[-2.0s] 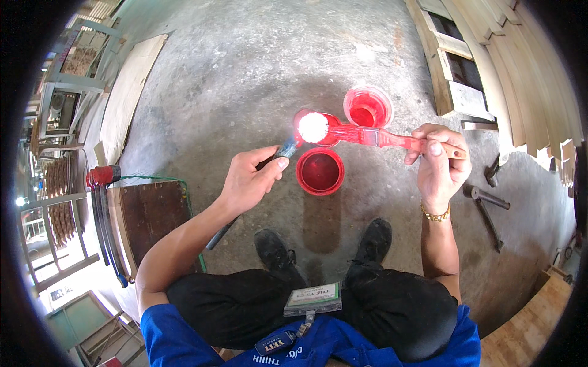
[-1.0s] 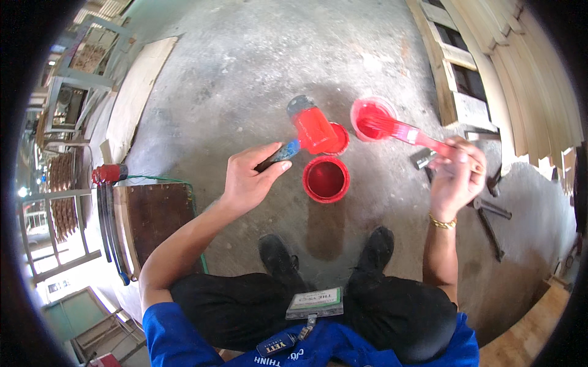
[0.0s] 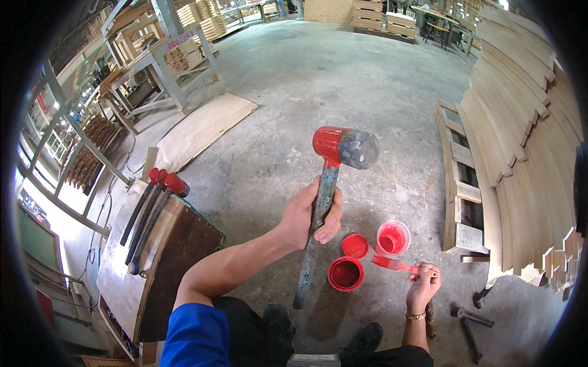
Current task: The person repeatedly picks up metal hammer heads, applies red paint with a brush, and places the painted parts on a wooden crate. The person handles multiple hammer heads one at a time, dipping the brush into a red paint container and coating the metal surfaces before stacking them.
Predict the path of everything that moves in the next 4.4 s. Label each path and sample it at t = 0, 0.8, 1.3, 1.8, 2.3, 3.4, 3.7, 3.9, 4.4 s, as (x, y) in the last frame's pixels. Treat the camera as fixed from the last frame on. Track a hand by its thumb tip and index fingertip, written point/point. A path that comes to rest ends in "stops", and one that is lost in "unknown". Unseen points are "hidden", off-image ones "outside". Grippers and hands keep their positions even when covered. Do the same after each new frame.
rubber mallet with blue-stained handle: (328, 183) (144, 124) (130, 181) (140, 187) (143, 187) hidden hidden hidden hidden
red paintbrush: (401, 266) (410, 258) (398, 249) (391, 241) (403, 245) (502, 341) (489, 334) (487, 324) (497, 306)
left hand: (315, 177)/(338, 201) (160, 133)/(154, 135) (140, 185)/(133, 185) (146, 187)/(142, 191) (148, 190)/(143, 192) (258, 234)/(261, 230) (318, 248)/(327, 244) (327, 257)/(336, 252) (315, 266)/(318, 262)
right hand: (427, 265)/(425, 265) (427, 253)/(423, 255) (418, 238)/(411, 243) (411, 230)/(405, 235) (424, 236)/(419, 242) (502, 343)/(505, 338) (478, 320)/(491, 319) (473, 311)/(488, 309) (478, 296)/(495, 294)

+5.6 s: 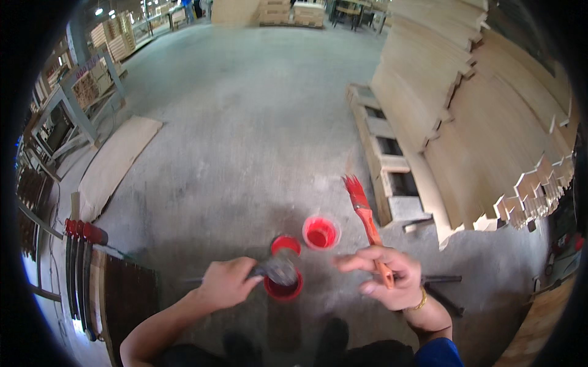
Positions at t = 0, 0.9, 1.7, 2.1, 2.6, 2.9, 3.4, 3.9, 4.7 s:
red paintbrush: (369, 225) (287, 279) (340, 263) (349, 265) (329, 269) (327, 272) (316, 277) (309, 280) (340, 262)
dark metal hammer with round head: (257, 270) (228, 280) (260, 279) (266, 283) (267, 277) (263, 272) (267, 277) (264, 276) (253, 292)
left hand: (259, 280)/(253, 266) (237, 287)/(227, 286) (259, 288)/(253, 293) (266, 293)/(256, 295) (266, 285)/(263, 291) (263, 279)/(254, 290) (268, 284)/(256, 294) (267, 281)/(257, 292) (262, 302)/(256, 289)
right hand: (359, 292)/(356, 250) (293, 278)/(293, 276) (378, 250)/(372, 245) (390, 244)/(383, 245) (344, 292)/(353, 281) (346, 296)/(353, 284) (324, 286)/(330, 277) (322, 282)/(325, 277) (379, 249)/(372, 246)

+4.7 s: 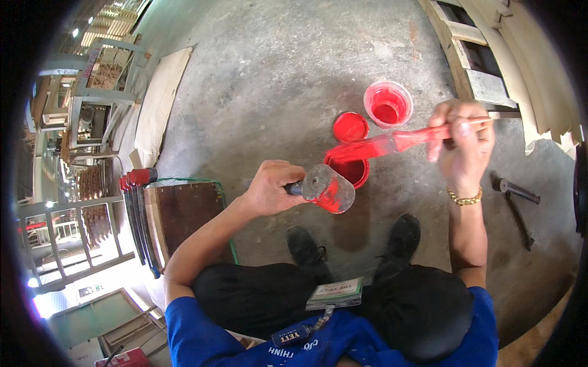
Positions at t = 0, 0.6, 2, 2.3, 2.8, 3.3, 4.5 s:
red paintbrush: (404, 139) (388, 142) (350, 170) (376, 125) (343, 147) (347, 170) (386, 143)
dark metal hammer with round head: (298, 188) (285, 182) (280, 151) (294, 160) (304, 163) (307, 163) (293, 169)
left hand: (314, 199)/(305, 183) (309, 194)/(308, 181) (286, 160)/(276, 148) (294, 170)/(291, 157) (307, 175)/(303, 164) (305, 175)/(300, 171) (300, 177)/(296, 157)
right hand: (461, 124)/(451, 118) (427, 118)/(416, 123) (357, 165)/(356, 162) (426, 105)/(421, 102) (363, 142)/(363, 135) (369, 180)/(367, 170) (433, 121)/(426, 118)

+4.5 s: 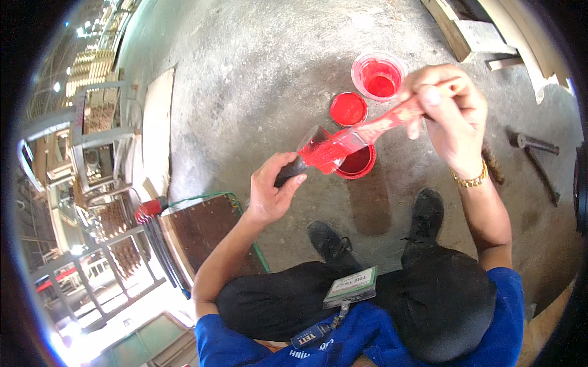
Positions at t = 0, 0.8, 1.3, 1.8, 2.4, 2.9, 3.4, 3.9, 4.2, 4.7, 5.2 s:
red paintbrush: (379, 127) (381, 109) (399, 147) (373, 146) (399, 85) (398, 100) (334, 120) (329, 146) (310, 144) (310, 157) (340, 119)
dark metal hammer with round head: (292, 169) (287, 176) (293, 162) (303, 156) (300, 151) (204, 155) (263, 140) (287, 143) (288, 141) (283, 147) (286, 152)
left hand: (301, 176)/(292, 156) (297, 180)/(289, 157) (303, 170)/(293, 152) (309, 165)/(301, 151) (301, 160)/(291, 147) (197, 158)/(188, 157) (267, 152)/(253, 147) (290, 156)/(278, 158) (288, 155)/(281, 154) (286, 163)/(286, 161) (288, 159)/(274, 165)
right hand: (429, 88)/(420, 87) (425, 73)/(413, 75) (430, 143)/(431, 132) (404, 139)/(406, 132) (425, 85)/(424, 80) (429, 93)/(426, 90) (430, 137)/(436, 91) (354, 141)/(349, 133) (330, 145)/(317, 136) (324, 159)/(316, 153) (357, 120)/(354, 114)

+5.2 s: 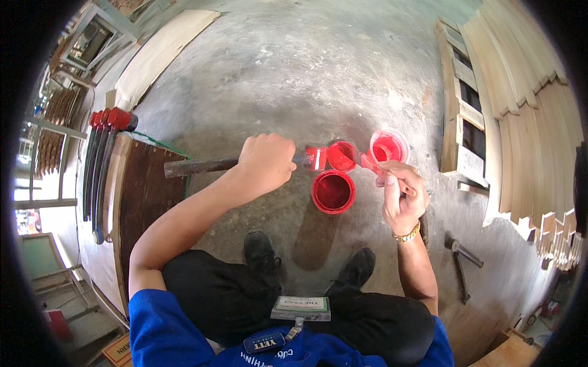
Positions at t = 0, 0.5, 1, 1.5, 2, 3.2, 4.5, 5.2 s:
red paintbrush: (372, 166) (364, 169) (360, 169) (360, 181) (368, 177) (419, 152) (387, 157) (385, 153)
dark metal hammer with round head: (296, 160) (300, 159) (302, 167) (297, 158) (299, 155) (320, 145) stops
left hand: (293, 166)/(277, 163) (297, 168)/(282, 164) (298, 171)/(282, 166) (296, 167)/(281, 161) (298, 164)/(283, 157) (319, 149)/(322, 159) (318, 150)/(318, 161) (320, 154)/(319, 163)
right hand: (382, 173)/(385, 169) (383, 182)/(389, 176) (367, 193)/(374, 183) (381, 198)/(387, 191) (384, 194)/(392, 184) (440, 188)/(445, 180) (393, 165)/(399, 161) (394, 158)/(398, 155)

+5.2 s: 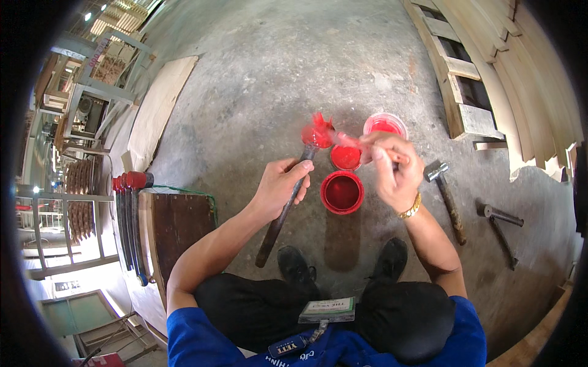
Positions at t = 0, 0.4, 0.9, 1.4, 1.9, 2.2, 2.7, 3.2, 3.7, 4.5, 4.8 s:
red paintbrush: (360, 144) (373, 141) (393, 136) (360, 165) (366, 150) (365, 149) (352, 164) (385, 142) (376, 146) (401, 123) (404, 106)
dark metal hammer with round head: (306, 157) (306, 156) (300, 158) (303, 162) (302, 160) (304, 161) (299, 162) (297, 164) (294, 166) (209, 142) (82, 206)
left hand: (309, 162)/(313, 170) (307, 161)/(313, 169) (300, 164)/(304, 167) (296, 172)/(291, 164) (296, 171)/(290, 163) (298, 171)/(293, 163) (295, 171)/(289, 162) (295, 173)/(288, 161) (292, 174)/(287, 163) (196, 152)/(186, 147) (89, 205)/(84, 210)
right hand: (371, 145)/(373, 141) (392, 143)/(396, 137) (424, 149)/(428, 142) (378, 163)/(381, 155) (377, 155)/(380, 148) (374, 154)/(376, 149) (375, 163)/(374, 158) (415, 139)/(414, 133) (405, 158)/(404, 155) (427, 133)/(424, 125) (423, 103)/(417, 101)

